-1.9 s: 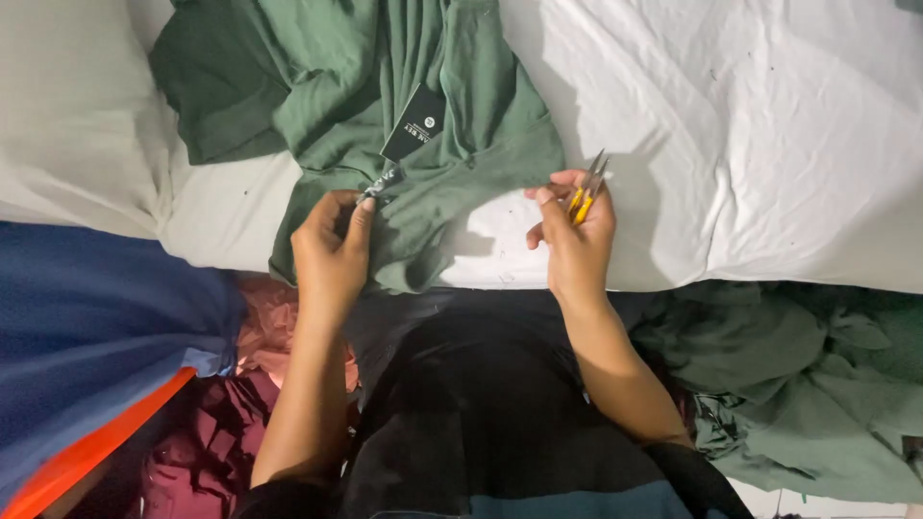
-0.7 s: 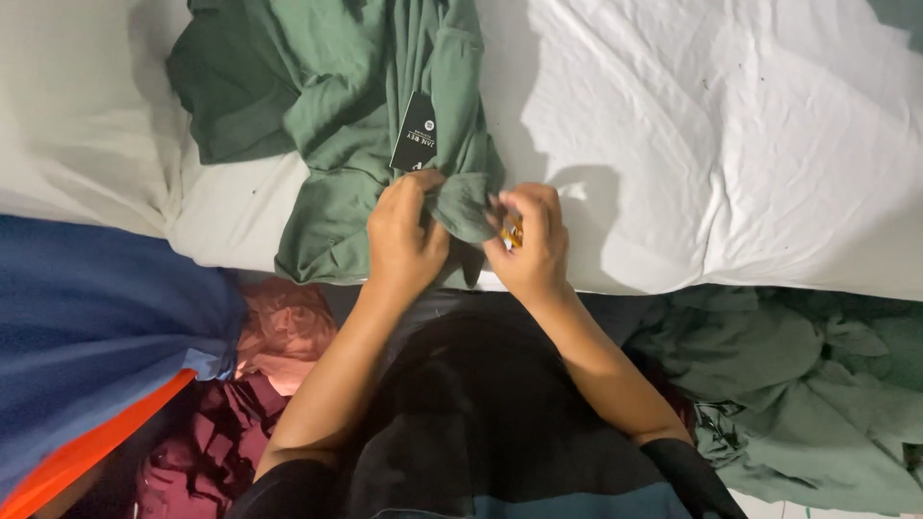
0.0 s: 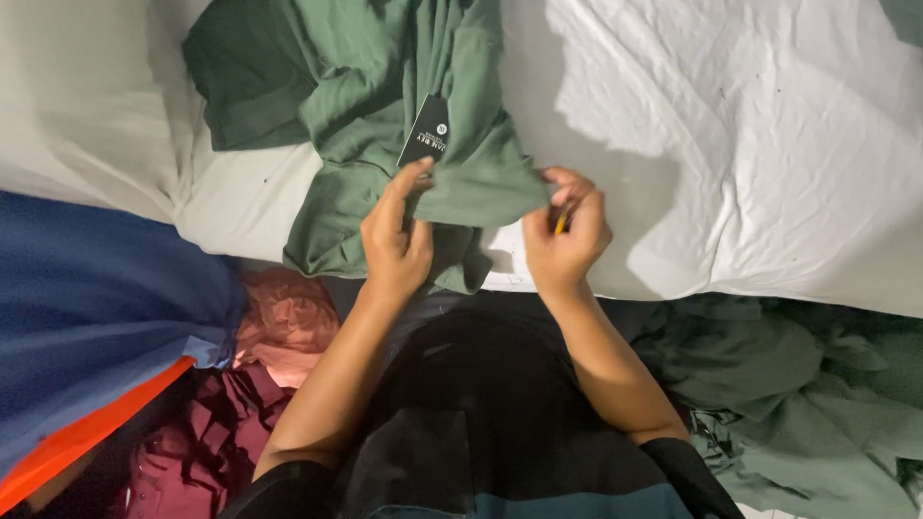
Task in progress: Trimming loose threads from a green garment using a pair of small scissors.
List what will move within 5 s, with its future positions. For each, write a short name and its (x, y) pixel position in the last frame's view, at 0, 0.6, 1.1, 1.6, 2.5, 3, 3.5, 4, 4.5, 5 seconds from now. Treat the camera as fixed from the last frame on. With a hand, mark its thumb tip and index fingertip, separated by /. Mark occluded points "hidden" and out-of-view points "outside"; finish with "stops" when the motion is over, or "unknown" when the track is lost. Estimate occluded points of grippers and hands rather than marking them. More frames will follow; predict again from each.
green polo shirt: (387, 123) (389, 123) (413, 121) (408, 124) (401, 128) stops
small yellow thread scissors: (561, 218) (587, 173) (761, 182) (577, 193) (453, 235) (514, 206) (480, 249) (474, 241) (499, 231) (540, 218)
left hand: (411, 199)/(424, 162) (447, 272)/(442, 256) (385, 199)/(391, 215) (407, 207)/(412, 171) (417, 219)/(399, 155) (439, 225)/(438, 191) (436, 225)/(437, 205) (436, 226)/(438, 208) (441, 229)/(421, 183) (433, 221)/(405, 161)
right hand: (561, 189)/(549, 199) (568, 153)/(570, 142) (705, 177)/(724, 177) (538, 185)/(547, 168) (452, 215)/(442, 214) (491, 205)/(492, 195) (473, 251)/(479, 217) (470, 251)/(473, 222) (493, 239)/(496, 213) (513, 199)/(516, 193)

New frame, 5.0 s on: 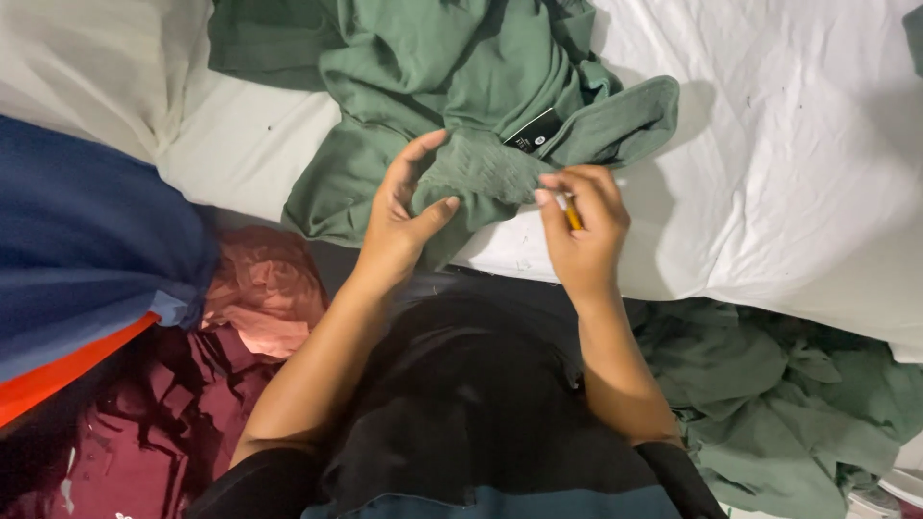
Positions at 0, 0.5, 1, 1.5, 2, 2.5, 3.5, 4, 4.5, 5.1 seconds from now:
green polo shirt: (433, 101) (433, 99) (435, 97) (432, 102) (433, 100) (432, 102) (433, 103) (433, 104) (431, 104) (454, 91)
small yellow thread scissors: (570, 209) (529, 198) (579, 199) (552, 192) (539, 227) (574, 212) (510, 221) (587, 209) (587, 201) (673, 173)
left hand: (457, 200)/(435, 131) (476, 184)/(458, 134) (468, 183)/(458, 135) (465, 184)/(461, 139) (461, 177)/(457, 135) (451, 172)/(446, 134) (457, 177)/(449, 140) (445, 177)/(439, 139) (440, 176)/(433, 136) (410, 148)/(395, 98)
right hand: (544, 186)/(548, 180) (515, 177)/(520, 178) (566, 189)/(555, 200) (534, 175)/(532, 183) (511, 204)/(517, 199) (561, 199)/(555, 200) (503, 225)/(513, 196) (581, 208)/(572, 190) (578, 188)/(564, 198) (632, 158)/(663, 148)

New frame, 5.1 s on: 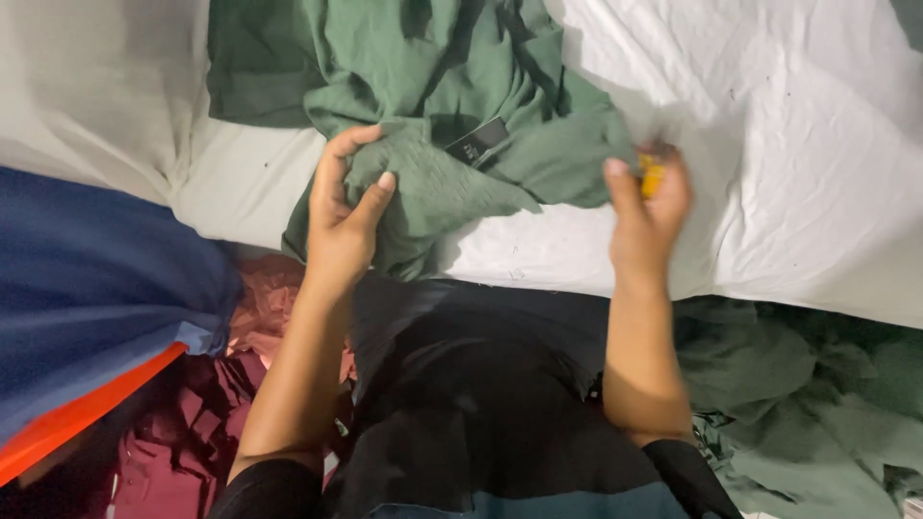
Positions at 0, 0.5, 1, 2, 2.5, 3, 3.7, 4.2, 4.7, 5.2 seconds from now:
green polo shirt: (425, 115) (529, 216) (475, 179) (478, 173) (469, 175) (470, 175) (466, 174) (464, 176) stops
small yellow thread scissors: (650, 173) (920, 182) (642, 193) (525, 163) (549, 145) (537, 173) (552, 184) (533, 180) stops
left hand: (386, 172)/(367, 127) (392, 176)/(382, 112) (434, 221)/(438, 185) (494, 220)/(508, 190) (490, 179)/(500, 155) (488, 158)/(495, 156) (498, 167)/(498, 153) (495, 172)/(495, 155) stops
right hand: (609, 162)/(638, 150) (823, 152)/(910, 128) (616, 185)/(632, 169) (511, 166)/(525, 159) (523, 146)/(530, 157) (507, 176)/(522, 165) (542, 188)/(543, 166) (534, 197)/(539, 173) stops

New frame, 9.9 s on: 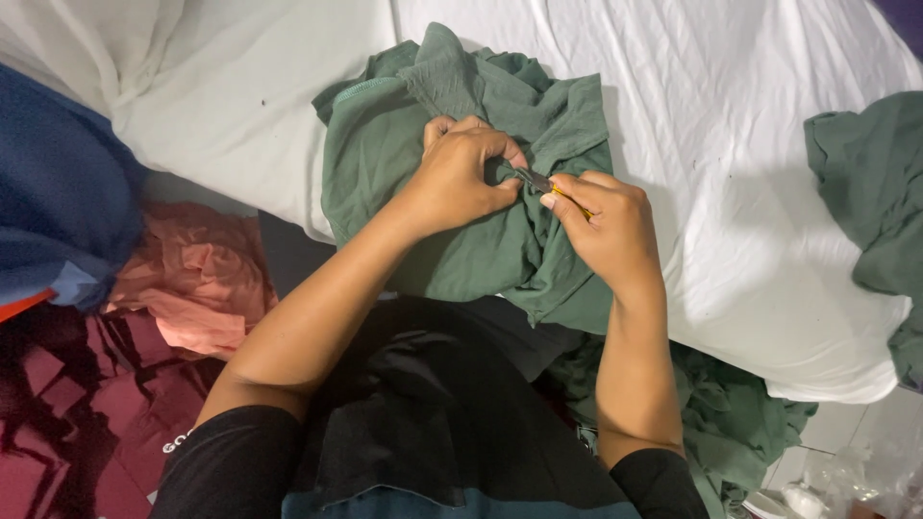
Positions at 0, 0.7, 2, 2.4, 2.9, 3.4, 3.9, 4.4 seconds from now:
small yellow thread scissors: (555, 190) (553, 190) (561, 189) (563, 189) (566, 194) (549, 200) (529, 231) (524, 231)
left hand: (514, 189)/(515, 170) (516, 189)/(514, 167) (516, 168)/(519, 162) (511, 166)/(515, 159) (507, 158)/(510, 154) (503, 179)/(505, 167) (503, 194)/(499, 184) (504, 204)/(502, 193)
right hand: (550, 197)/(550, 180) (552, 197)/(548, 181) (560, 198)/(556, 180) (564, 197)/(558, 178) (561, 206)/(562, 186) (558, 210)/(542, 204) (537, 219)/(512, 229) (531, 221)/(511, 232)

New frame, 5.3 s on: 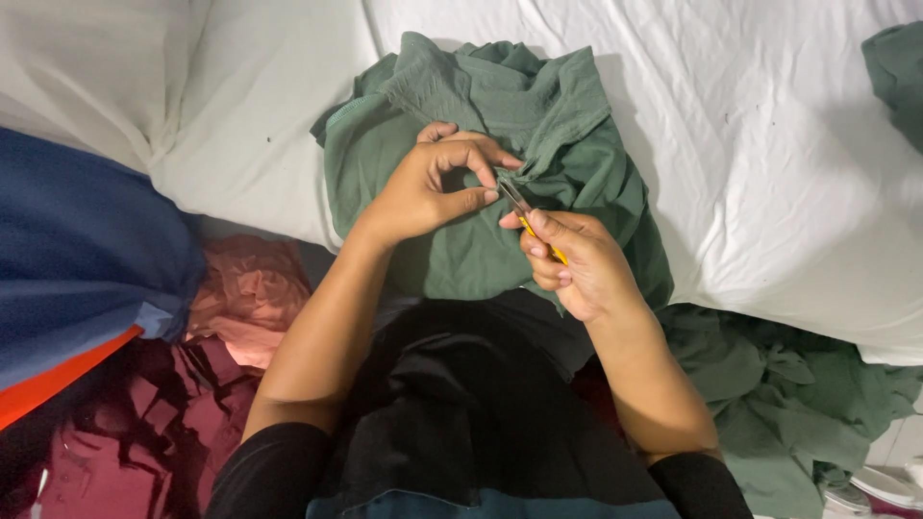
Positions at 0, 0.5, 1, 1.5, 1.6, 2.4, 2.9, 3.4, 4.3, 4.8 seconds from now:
green polo shirt: (486, 173) (488, 174) (488, 175) (487, 173) (487, 172) (491, 175) (491, 175) (501, 180) stops
small yellow thread scissors: (529, 221) (534, 225) (527, 219) (526, 218) (525, 217) (610, 221) (626, 197) (606, 202) (634, 198) (604, 158)
left hand: (502, 199)/(493, 192) (494, 187)/(488, 181) (499, 192)/(490, 187) (499, 193)/(492, 188) (499, 193)/(492, 188) (495, 227)/(483, 224) (426, 274)/(415, 272) (505, 210)/(523, 185) (562, 133)/(562, 99) (562, 140)/(570, 140)
right hand: (534, 208)/(533, 238) (541, 208)/(529, 237) (534, 203)/(520, 234) (531, 202)/(519, 238) (529, 206)/(509, 225) (617, 212)/(593, 200) (604, 198)/(597, 188) (588, 191)/(577, 197) (609, 182)/(603, 176) (578, 136)/(588, 131)

